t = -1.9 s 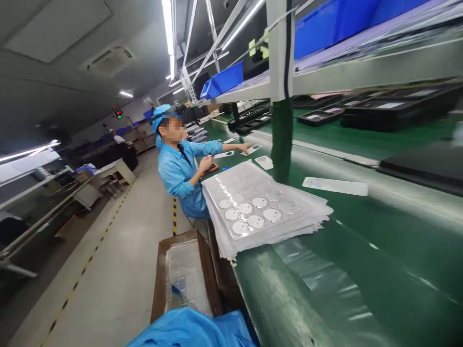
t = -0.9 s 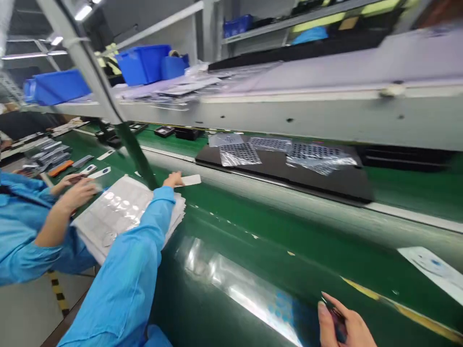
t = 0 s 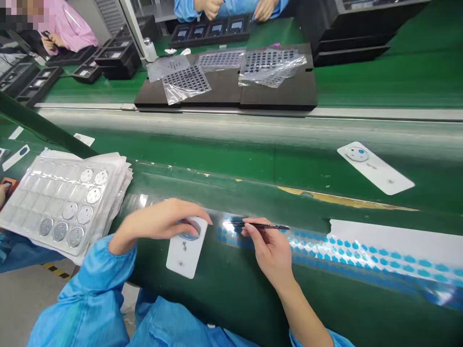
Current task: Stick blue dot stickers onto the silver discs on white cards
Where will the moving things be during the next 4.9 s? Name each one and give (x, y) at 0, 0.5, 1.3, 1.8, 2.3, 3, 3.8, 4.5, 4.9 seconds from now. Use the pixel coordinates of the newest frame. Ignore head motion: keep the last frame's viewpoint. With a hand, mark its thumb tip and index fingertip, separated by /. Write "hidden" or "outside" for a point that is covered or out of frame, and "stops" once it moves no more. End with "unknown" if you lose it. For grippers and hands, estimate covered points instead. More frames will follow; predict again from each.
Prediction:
black tweezers: (262, 227) (241, 220) (228, 218) (227, 217) (226, 217) (226, 217) (237, 226) (222, 226) (218, 229)
white card with silver disc: (187, 247) (199, 248) (201, 249) (200, 248) (199, 247) (198, 245) (198, 245) (207, 248) (196, 237)
blue dot sticker: hidden hidden (185, 223) (186, 222) (185, 222) (186, 222) (195, 229) (193, 225) (190, 222)
left hand: (199, 233)/(209, 228) (198, 243)/(210, 221) (200, 244)/(211, 222) (201, 244)/(212, 221) (201, 241)/(212, 222) (201, 242)/(213, 222) (199, 242)/(201, 222) (211, 244)/(207, 222) (203, 224)/(198, 212)
right hand: (247, 226)/(242, 224) (229, 221)/(229, 223) (215, 218)/(217, 224) (213, 218)/(217, 223) (212, 218)/(216, 223) (213, 218)/(216, 223) (223, 224)/(221, 227) (206, 230)/(213, 239) (204, 235)/(205, 235)

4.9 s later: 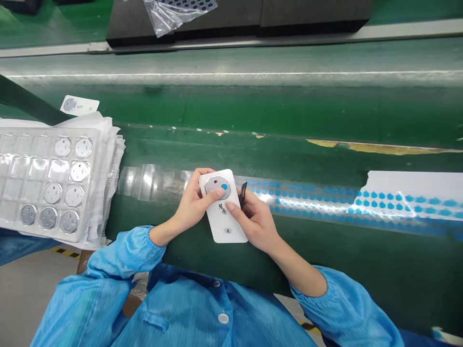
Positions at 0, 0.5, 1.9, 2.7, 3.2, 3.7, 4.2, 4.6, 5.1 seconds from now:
black tweezers: (243, 194) (241, 197) (230, 210) (407, 77) (375, 147) (379, 161) (266, 189) stops
white card with silver disc: (224, 206) (220, 211) (192, 185) (357, 56) (361, 78) stops
white card with silver disc: (80, 106) (80, 106) (80, 106) (80, 106) (130, 113) (159, 146) (217, 214) (213, 219) (216, 219)
blue dot sticker: (224, 187) (222, 190) hidden (373, 20) (365, 57) stops
left hand: (227, 189)/(214, 177) (223, 192)/(212, 176) (189, 160)/(188, 156) (142, 96)/(127, 90) (149, 105)/(122, 89) unknown
right hand: (227, 203)/(225, 202) (225, 207)/(219, 201) (218, 208)/(215, 210) (389, 74)/(371, 98) (370, 145)/(347, 136) (353, 157)/(328, 154) (253, 194)/(247, 198) stops

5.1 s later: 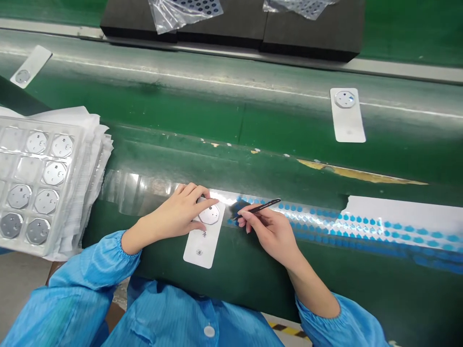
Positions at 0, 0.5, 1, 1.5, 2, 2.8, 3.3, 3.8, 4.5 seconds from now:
black tweezers: (258, 208) (247, 199) (245, 198) (245, 198) (245, 198) (261, 204) (241, 207) (243, 209) (231, 223)
white card with silver disc: (205, 234) (208, 234) (208, 232) (208, 232) (208, 231) (208, 234) (227, 235) (229, 241) (213, 232)
left hand: (202, 228)/(216, 204) (208, 227)/(219, 203) (207, 222)/(220, 204) (207, 222)/(221, 203) (208, 222)/(221, 203) (204, 224)/(212, 203) (227, 229)/(214, 200) (228, 233)/(218, 203) (220, 213)/(210, 202)
right hand: (244, 212)/(239, 215) (229, 201)/(227, 207) (229, 200)/(229, 206) (228, 200)/(228, 205) (228, 200)/(227, 204) (242, 206)/(237, 208) (224, 217)/(222, 216) (225, 215)/(228, 222) (215, 224)/(221, 229)

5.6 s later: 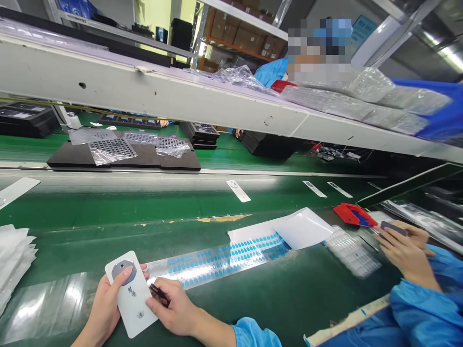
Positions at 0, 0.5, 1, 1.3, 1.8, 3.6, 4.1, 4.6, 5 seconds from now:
black tweezers: (159, 295) (151, 308) (152, 307) (151, 307) (151, 308) hidden (176, 274) (222, 204) (217, 227)
white card with silver disc: (132, 294) (129, 296) (128, 293) (128, 291) (128, 291) (121, 280) (138, 265) (201, 199) (201, 199)
white card with silver disc: (16, 192) (16, 192) (16, 192) (16, 192) (16, 192) (16, 192) (16, 192) (16, 192) (66, 194)
blue dot sticker: hidden hidden hidden hidden hidden hidden (130, 246) (199, 189) (199, 189)
right hand: (144, 306)/(158, 303) (142, 326)/(146, 314) (141, 325)/(146, 312) stops

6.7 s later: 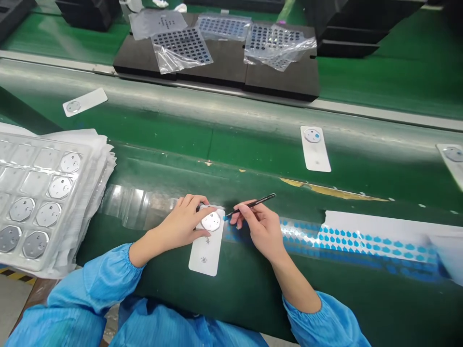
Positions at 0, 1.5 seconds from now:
black tweezers: (252, 204) (241, 207)
right hand: (239, 204)/(234, 210) (227, 209)/(225, 214)

